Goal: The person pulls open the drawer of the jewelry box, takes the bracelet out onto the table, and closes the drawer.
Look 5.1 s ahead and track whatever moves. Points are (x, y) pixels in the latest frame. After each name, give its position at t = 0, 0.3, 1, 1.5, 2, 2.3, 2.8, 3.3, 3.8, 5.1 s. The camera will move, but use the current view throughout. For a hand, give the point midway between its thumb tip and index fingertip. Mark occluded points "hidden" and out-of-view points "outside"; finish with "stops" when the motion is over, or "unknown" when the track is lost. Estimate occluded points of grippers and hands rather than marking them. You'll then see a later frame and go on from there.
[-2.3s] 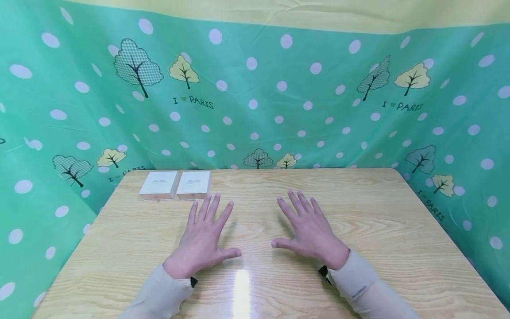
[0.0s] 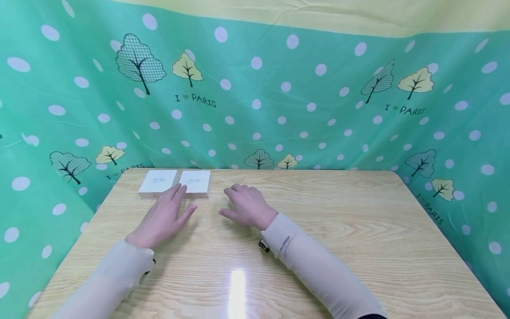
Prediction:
right hand: (218, 202) (215, 202) (208, 197) (202, 197) (199, 198) (198, 199) (196, 202) stops

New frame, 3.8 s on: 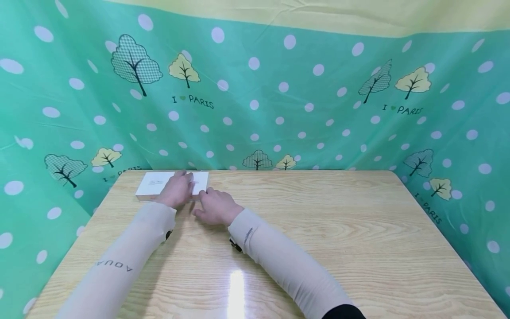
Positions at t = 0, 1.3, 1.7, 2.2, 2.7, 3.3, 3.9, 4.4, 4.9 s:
right hand: (194, 207) (196, 206) (197, 206) (198, 206) (200, 205) (201, 205) (203, 205) stops

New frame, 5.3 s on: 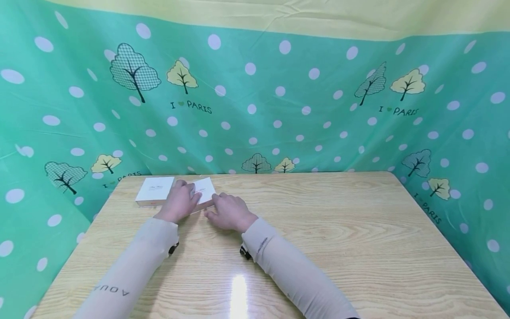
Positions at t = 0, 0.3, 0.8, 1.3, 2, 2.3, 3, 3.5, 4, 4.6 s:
white jewelry box with drawer: (200, 194) (201, 194) (202, 194) (203, 195) (205, 195) (206, 196) (209, 196) (211, 196) stops
left hand: (192, 189) (192, 190) (192, 191) (192, 191) (194, 192) (195, 193) (198, 196) (199, 198) (201, 199) (203, 200)
right hand: (205, 207) (206, 207) (207, 207) (208, 206) (210, 203) (212, 203) (216, 203) (218, 201) stops

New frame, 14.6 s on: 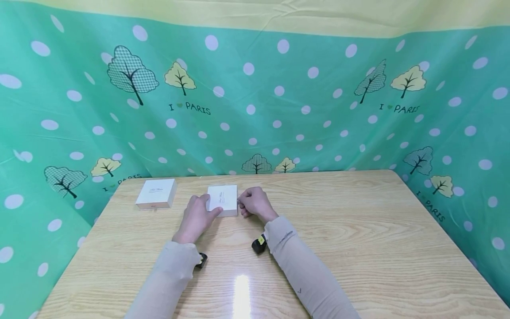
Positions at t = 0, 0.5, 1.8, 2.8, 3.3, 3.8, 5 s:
right hand: (235, 202) (237, 201) (239, 202) (241, 202) (243, 201) stops

